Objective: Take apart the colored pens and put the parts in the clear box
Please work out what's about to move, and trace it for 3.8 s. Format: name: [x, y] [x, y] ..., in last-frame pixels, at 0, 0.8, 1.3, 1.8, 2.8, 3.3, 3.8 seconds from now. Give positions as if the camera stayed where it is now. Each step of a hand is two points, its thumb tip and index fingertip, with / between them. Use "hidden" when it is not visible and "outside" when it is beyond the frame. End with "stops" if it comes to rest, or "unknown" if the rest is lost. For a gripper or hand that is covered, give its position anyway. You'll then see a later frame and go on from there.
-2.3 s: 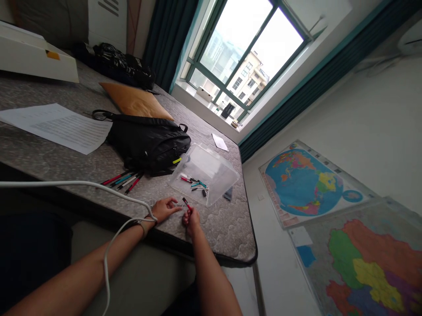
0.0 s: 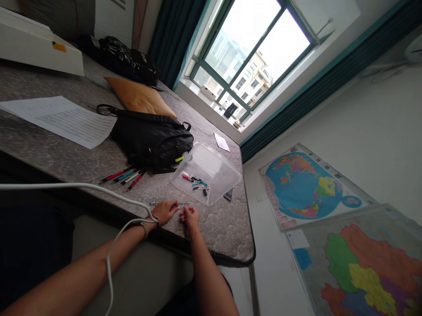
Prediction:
red pen barrel: [181, 208] [174, 203] [177, 209] [174, 206] [170, 201] [169, 199] [172, 202]
red pen top piece: hidden hidden hidden hidden hidden [195, 196] [208, 189]
left hand: [179, 208]/[178, 209] [178, 203]/[176, 206] [180, 210]/[178, 213] [180, 206]/[177, 207] [174, 196]/[174, 202] [176, 195]/[175, 195] [177, 202]/[175, 207]
right hand: [185, 206]/[186, 210] [194, 209]/[193, 216] [182, 205]/[178, 212] [203, 206]/[195, 209] [167, 212]/[166, 209] [197, 198]/[196, 199] [198, 215]/[200, 211]

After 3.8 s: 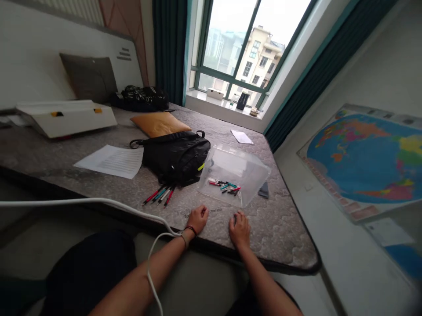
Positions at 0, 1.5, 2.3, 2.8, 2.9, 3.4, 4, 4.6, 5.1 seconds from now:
left hand: [208, 209]/[207, 214] [201, 211]/[204, 210] [207, 214]/[208, 214] [205, 214]/[207, 213] [205, 213]/[207, 213] [206, 217]/[209, 218] stops
right hand: [233, 219]/[234, 214] [236, 217]/[235, 214] [234, 217]/[235, 212] [231, 215]/[229, 215] [229, 212]/[226, 217] [218, 208]/[218, 222] [215, 208]/[216, 224] [215, 210]/[216, 222] [215, 209]/[217, 220]

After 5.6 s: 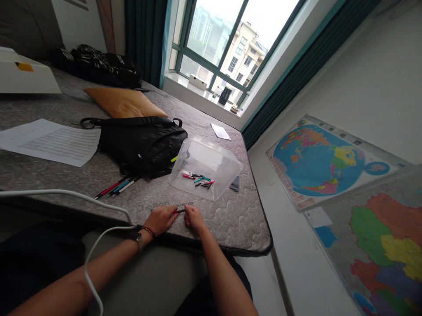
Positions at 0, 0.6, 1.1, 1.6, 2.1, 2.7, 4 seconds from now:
right hand: [186, 204]/[187, 215] [186, 204]/[187, 214] [188, 203]/[189, 213] [187, 205]/[188, 215] [196, 200]/[190, 211] [187, 205]/[186, 214] [190, 205]/[189, 213]

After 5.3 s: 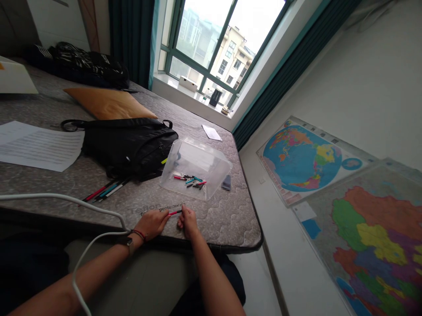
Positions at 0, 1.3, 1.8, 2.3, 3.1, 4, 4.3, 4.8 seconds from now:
red pen barrel: [173, 213] [174, 213] [171, 212] [167, 204] stops
black pen grip: [180, 212] [181, 210] [187, 210] [189, 207] [181, 215] [178, 181] hidden hidden
left hand: [169, 216]/[166, 218] [170, 217]/[165, 218] [169, 215]/[164, 216] [164, 209]/[162, 211] stops
right hand: [184, 205]/[183, 214] [183, 208]/[183, 210] [191, 210]/[191, 208] [193, 209]/[194, 210] [182, 212]/[185, 213] [173, 185]/[176, 184] [175, 188]/[176, 189] [181, 187]/[182, 188]

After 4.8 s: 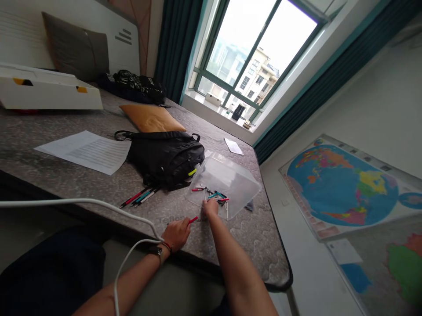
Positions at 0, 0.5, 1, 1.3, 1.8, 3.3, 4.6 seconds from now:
right hand: [205, 201]/[205, 202] [201, 212]/[205, 216] [194, 218]/[195, 222] [192, 221]/[194, 223] [205, 206]/[205, 208] [228, 202]/[230, 204] [204, 222]/[204, 228]

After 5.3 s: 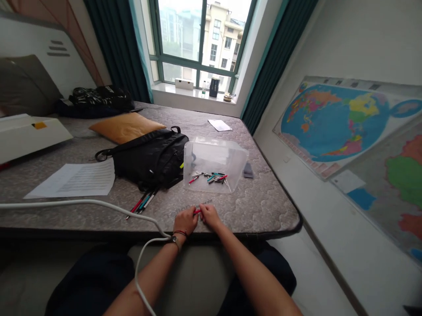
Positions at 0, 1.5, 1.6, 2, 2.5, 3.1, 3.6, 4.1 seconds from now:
red pen barrel: [197, 212] [196, 206] [196, 206] [192, 205] [201, 204] [210, 211] [208, 211] [195, 207]
left hand: [197, 213]/[195, 214] [196, 209]/[194, 212] [195, 209]/[194, 211] [192, 209]/[193, 207] [203, 204]/[202, 201] [216, 213]/[212, 214] [207, 211]/[203, 217] [193, 199]/[189, 212]
right hand: [199, 204]/[201, 216] [216, 187]/[218, 190] [227, 184]/[226, 186] [217, 215]/[216, 217] [209, 202]/[205, 214] [218, 203]/[213, 212] [217, 202]/[214, 212] [202, 201]/[203, 210]

